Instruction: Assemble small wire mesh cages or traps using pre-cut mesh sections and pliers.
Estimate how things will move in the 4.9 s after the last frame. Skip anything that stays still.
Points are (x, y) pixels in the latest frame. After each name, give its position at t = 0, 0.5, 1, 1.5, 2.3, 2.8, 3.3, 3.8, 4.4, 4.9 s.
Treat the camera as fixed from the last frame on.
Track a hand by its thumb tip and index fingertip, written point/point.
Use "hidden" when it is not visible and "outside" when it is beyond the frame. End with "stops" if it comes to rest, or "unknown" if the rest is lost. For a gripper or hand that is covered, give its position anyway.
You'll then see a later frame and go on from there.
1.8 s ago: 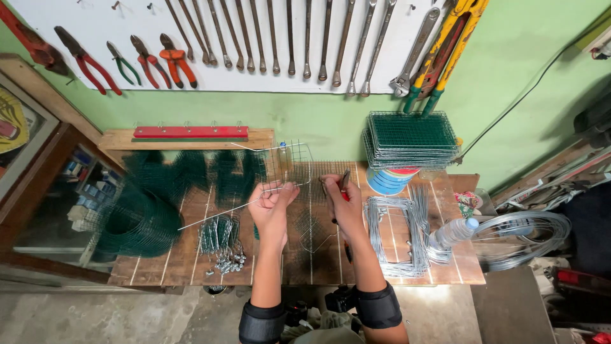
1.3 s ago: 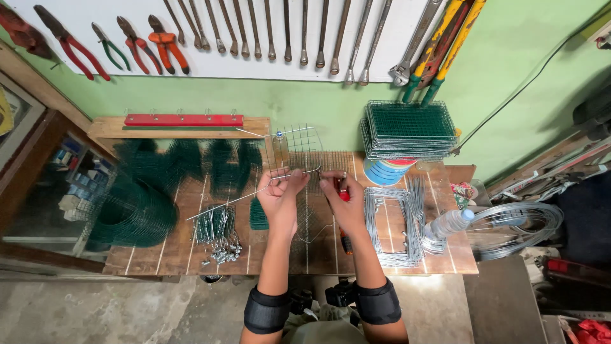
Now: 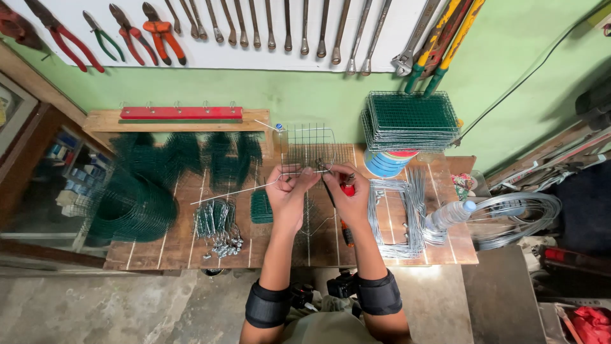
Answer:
bent wire frame with mesh panel: (309, 151) (307, 153) (306, 153) (302, 158) (303, 160) (306, 164) (316, 169) (312, 161) (308, 160) (293, 159)
red-handled pliers: (347, 187) (344, 187) (342, 184) (338, 188) (337, 191) (348, 191) (362, 184) (353, 187) (340, 194) (322, 191)
left hand: (308, 171)/(301, 169) (306, 171)/(299, 169) (304, 173)/(297, 170) (304, 175)/(292, 166) (306, 177)/(294, 171) (303, 183)/(292, 175) (314, 190)/(306, 179) (315, 182)/(300, 165) (311, 183)/(301, 162) (294, 183)/(288, 164)
right hand: (325, 177)/(326, 168) (326, 181)/(327, 168) (331, 187)/(321, 171) (331, 192)/(321, 172) (325, 187)/(323, 175) (325, 188)/(328, 178) (347, 169)/(346, 165) (343, 177)/(342, 170) (333, 195)/(324, 179) (316, 195)/(306, 180)

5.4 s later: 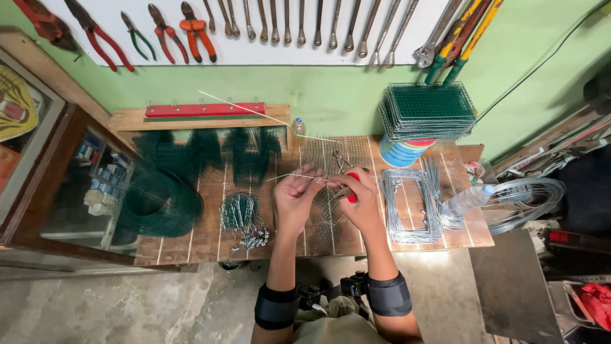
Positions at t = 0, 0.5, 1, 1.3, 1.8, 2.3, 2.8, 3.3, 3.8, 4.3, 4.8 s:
bent wire frame with mesh panel: (318, 160) (307, 167) (304, 162) (300, 161) (293, 162) (294, 164) (280, 158) (280, 155) (290, 163) (287, 162) (282, 159)
red-handled pliers: (349, 188) (336, 198) (335, 198) (335, 195) (331, 188) (331, 183) (314, 188) stops
left hand: (319, 181)/(311, 164) (307, 190)/(299, 173) (306, 184)/(300, 170) (304, 182)/(298, 170) (299, 181)/(294, 170) (301, 180)/(297, 170) (296, 171)/(289, 168) (299, 169)/(291, 164) (300, 171)/(295, 161) (302, 171)/(294, 164) (300, 172)/(292, 169)
right hand: (343, 195)/(334, 180) (321, 197)/(320, 189) (317, 188)/(323, 179) (313, 186)/(317, 184) (311, 181)/(315, 182) (313, 180)/(320, 180) (321, 174)/(308, 191) (315, 175)/(306, 190) (317, 171)/(314, 195) (317, 174)/(315, 197) (314, 178)/(310, 197)

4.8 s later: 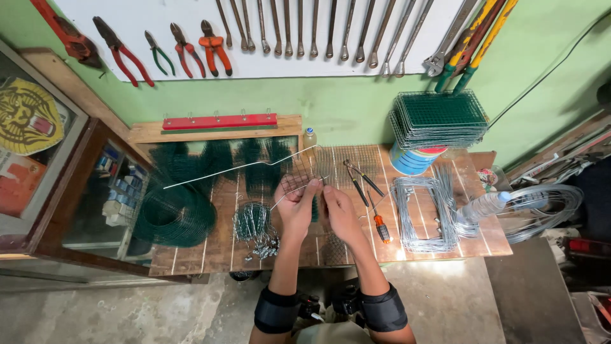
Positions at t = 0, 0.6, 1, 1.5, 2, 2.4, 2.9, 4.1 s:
bent wire frame with mesh panel: (297, 169) (308, 183) (309, 170) (310, 169) (307, 167) (307, 175) (308, 179) (311, 175)
red-handled pliers: (326, 196) (329, 195) (342, 190) (342, 187) (339, 194) (336, 195) (333, 198) (342, 200)
left hand: (314, 182)/(306, 179) (319, 186)/(312, 185) (316, 188)/(308, 182) (315, 190)/(311, 183) (318, 188)/(309, 180) (321, 191)/(311, 185) (320, 194)/(312, 184) (324, 188)/(316, 180)
right hand: (328, 188)/(324, 206) (332, 188)/(331, 211) (332, 193)/(337, 191) (328, 193)/(334, 186) (329, 189)/(338, 194) (331, 191)/(336, 196) (331, 196)/(330, 198) (334, 194)/(336, 202)

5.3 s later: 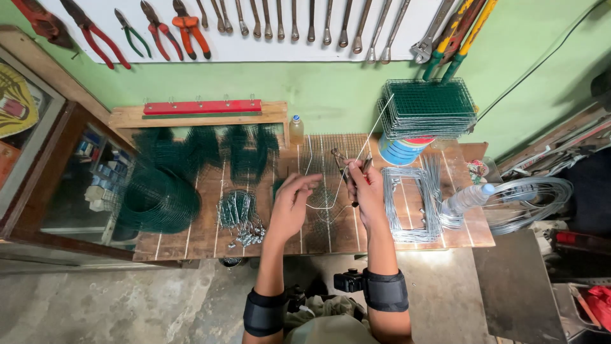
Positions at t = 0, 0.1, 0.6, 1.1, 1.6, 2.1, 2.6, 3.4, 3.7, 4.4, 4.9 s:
bent wire frame with mesh panel: (327, 180) (328, 178) (305, 163) (299, 153) (287, 155) (277, 155) (279, 155) (285, 151) (288, 151) (302, 153) (305, 154)
red-handled pliers: (359, 179) (359, 178) (356, 173) (347, 177) (338, 179) (330, 180) (333, 179) (339, 175) (343, 176) (355, 185) (357, 185)
left hand: (305, 189)/(319, 177) (305, 186)/(319, 181) (307, 172)/(283, 145) (320, 171)/(316, 155) (313, 173)/(310, 160) (302, 173)/(297, 159) (303, 172)/(301, 167) (311, 169)/(309, 158) (313, 170)/(311, 159) (326, 173)/(323, 161) (330, 174)/(328, 162)
right hand: (351, 166)/(343, 165) (352, 167)/(347, 167) (341, 169)/(337, 171) (338, 166)/(331, 167) (326, 170)/(320, 173) (319, 171)/(311, 173) (320, 171)/(310, 170) (328, 169)/(318, 168) (329, 173)/(323, 168) (335, 175)/(335, 171) (337, 178)/(337, 172)

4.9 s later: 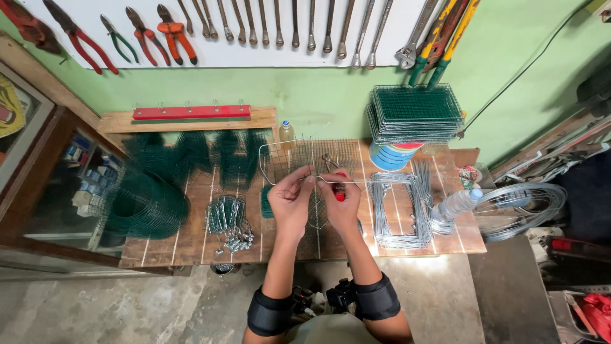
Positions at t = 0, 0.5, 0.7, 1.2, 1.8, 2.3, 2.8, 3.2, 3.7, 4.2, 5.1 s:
bent wire frame with mesh panel: (287, 161) (293, 160) (294, 162) (284, 160) (286, 160) (287, 159) (291, 161) (295, 166) (291, 158) (301, 159) (299, 160)
red-handled pliers: (339, 191) (343, 188) (343, 189) (332, 188) (325, 181) (322, 178) (326, 176) (325, 181) (338, 181) (346, 181) (342, 183)
right hand: (319, 184)/(319, 178) (326, 178)/(328, 180) (327, 177)/(327, 179) (322, 181)/(326, 187) (323, 178)/(317, 187) (321, 175)/(313, 188) (327, 176)/(320, 194) (327, 174)/(323, 199) (325, 180)/(326, 170) (328, 186)/(334, 170) (327, 185)/(330, 173)

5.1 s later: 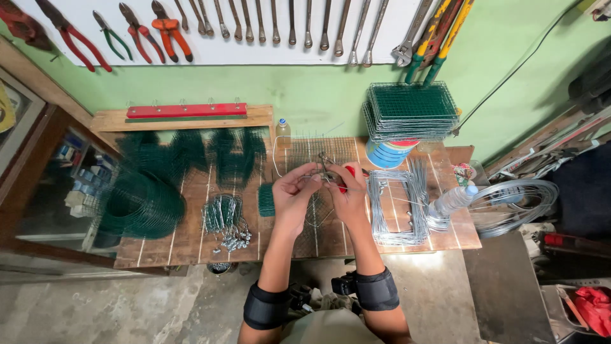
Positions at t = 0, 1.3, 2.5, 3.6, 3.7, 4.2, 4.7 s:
bent wire frame with mesh panel: (300, 156) (290, 163) (285, 154) (295, 162) (299, 162) (294, 163) (316, 163)
red-handled pliers: (343, 179) (335, 188) (331, 181) (340, 183) (341, 183) (343, 189) (354, 184)
left hand: (316, 179)/(314, 164) (317, 181)/(314, 170) (307, 171)/(300, 156) (311, 184)/(302, 160) (312, 184)/(303, 160) (312, 183)/(290, 152) (318, 190)/(315, 162)
right hand: (328, 181)/(331, 168) (324, 181)/(330, 188) (319, 177)/(323, 178) (321, 191)/(328, 176) (322, 193)/(329, 176) (320, 192)/(331, 175) (346, 174)/(340, 171)

